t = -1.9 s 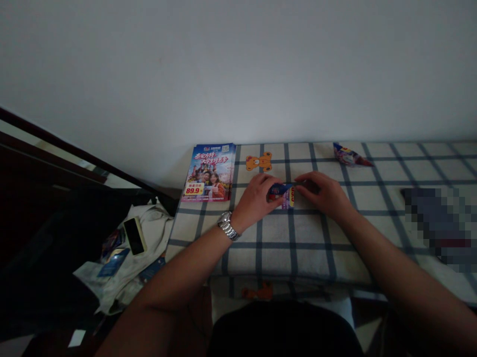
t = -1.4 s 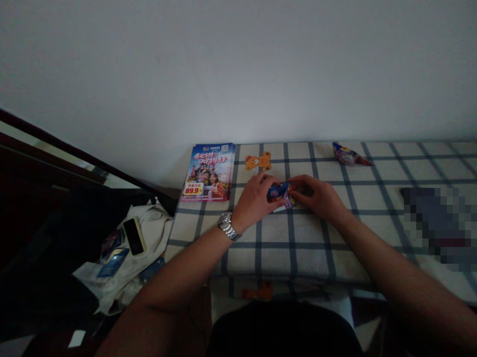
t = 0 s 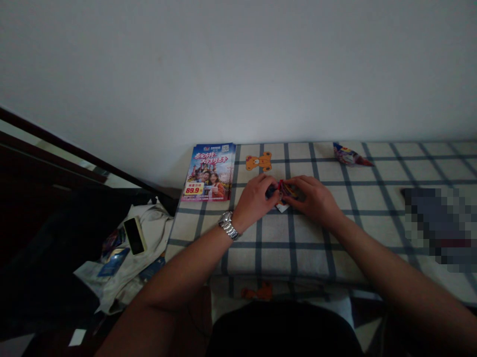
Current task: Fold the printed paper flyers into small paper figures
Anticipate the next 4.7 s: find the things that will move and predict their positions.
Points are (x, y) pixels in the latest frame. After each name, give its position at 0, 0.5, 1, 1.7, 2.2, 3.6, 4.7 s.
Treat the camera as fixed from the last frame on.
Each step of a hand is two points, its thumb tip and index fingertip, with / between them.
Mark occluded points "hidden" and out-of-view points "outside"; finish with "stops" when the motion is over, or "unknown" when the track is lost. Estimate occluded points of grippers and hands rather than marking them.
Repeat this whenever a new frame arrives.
left hand: (277, 192)/(278, 190) (277, 191)/(277, 190) (276, 191)/(277, 190) (276, 193)/(283, 190) (280, 197)/(281, 187) (283, 192)/(285, 188) (284, 185)/(280, 185)
right hand: (285, 196)/(283, 186) (288, 194)/(280, 188) (287, 195)/(279, 188) (291, 191)/(284, 186) (289, 192)/(285, 188) (290, 194)/(293, 184) (298, 181)/(298, 184)

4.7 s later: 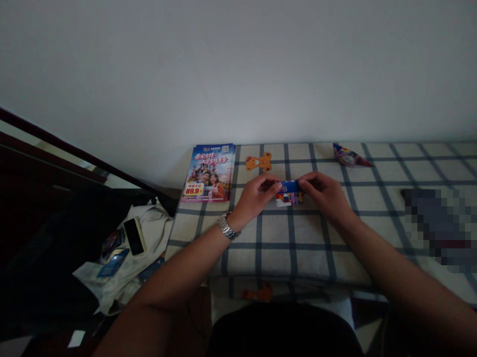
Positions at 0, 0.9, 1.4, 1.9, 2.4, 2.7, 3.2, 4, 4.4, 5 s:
folded colorful paper flyer: (288, 193) (288, 194) (287, 198) (288, 196) (285, 202) (287, 204) (288, 199) (291, 203) (295, 202) (291, 191)
left hand: (284, 185)/(281, 185) (282, 183)/(278, 187) (283, 187)/(281, 188) (282, 184)/(282, 184) (284, 188)/(283, 189) (286, 190)/(285, 190) (286, 190)/(284, 190) (288, 192)/(288, 193) (288, 194)/(288, 194) (281, 185)/(280, 185)
right hand: (298, 181)/(298, 184) (298, 183)/(300, 187) (296, 188)/(295, 191) (297, 185)/(298, 189) (294, 191)/(290, 192) (292, 193)/(290, 196) (294, 188)/(292, 190) (294, 189)/(294, 190) (297, 186)/(298, 188) (299, 180)/(297, 187)

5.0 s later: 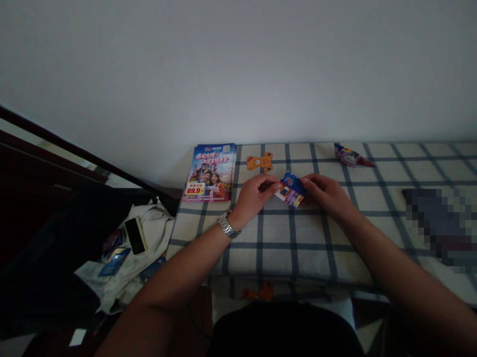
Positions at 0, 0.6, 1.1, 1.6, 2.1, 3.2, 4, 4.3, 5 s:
left hand: (282, 185)/(281, 185) (280, 188)/(280, 186) (276, 185)/(281, 178) (286, 203)/(294, 195) (285, 204)/(294, 195) (284, 214)/(294, 203) (285, 201)/(286, 190) stops
right hand: (300, 180)/(298, 186) (299, 184)/(302, 186) (299, 183)/(303, 185) (299, 186)/(298, 185) (298, 187)/(293, 184) (293, 194)/(292, 185) stops

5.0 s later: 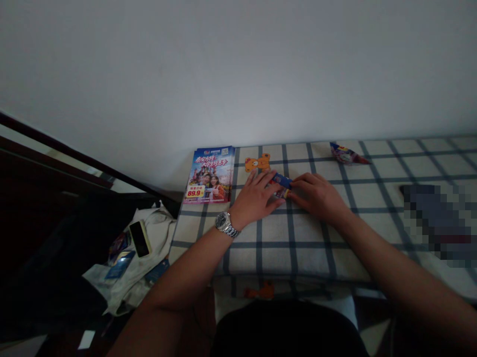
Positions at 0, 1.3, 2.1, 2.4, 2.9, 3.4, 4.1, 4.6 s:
folded colorful paper flyer: (282, 186) (282, 189) (284, 193) (284, 193) (284, 194) stops
left hand: (284, 202)/(283, 188) (280, 199)/(282, 191) (282, 204)/(285, 197) (282, 201)/(281, 198) (281, 193)/(278, 193) (279, 190)/(278, 183) (279, 191)/(281, 190) (280, 192)/(281, 188)
right hand: (290, 195)/(290, 187) (293, 197)/(288, 195) (293, 197)/(290, 198) (292, 196)/(290, 196) (294, 193)/(291, 191) (293, 188)/(289, 186) stops

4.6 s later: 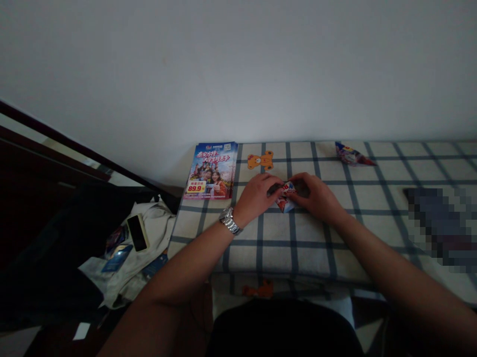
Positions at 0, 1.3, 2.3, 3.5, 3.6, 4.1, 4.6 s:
right hand: (287, 193)/(290, 182) (293, 187)/(293, 189) (292, 189)/(289, 190) (296, 185)/(294, 187) stops

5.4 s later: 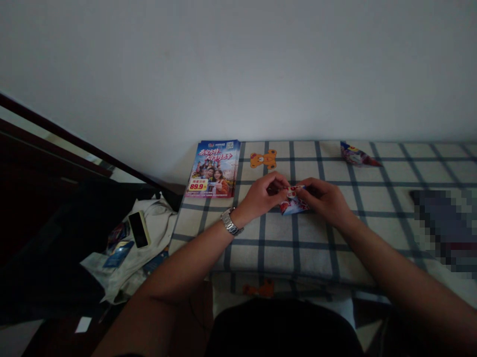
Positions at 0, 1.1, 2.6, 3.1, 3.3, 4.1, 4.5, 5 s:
right hand: (296, 191)/(294, 190) (295, 193)/(295, 195) (301, 184)/(298, 184) (304, 183)/(298, 186) (304, 184)/(299, 186) (306, 183)/(307, 185) (304, 181)/(303, 183) (300, 185)/(299, 189)

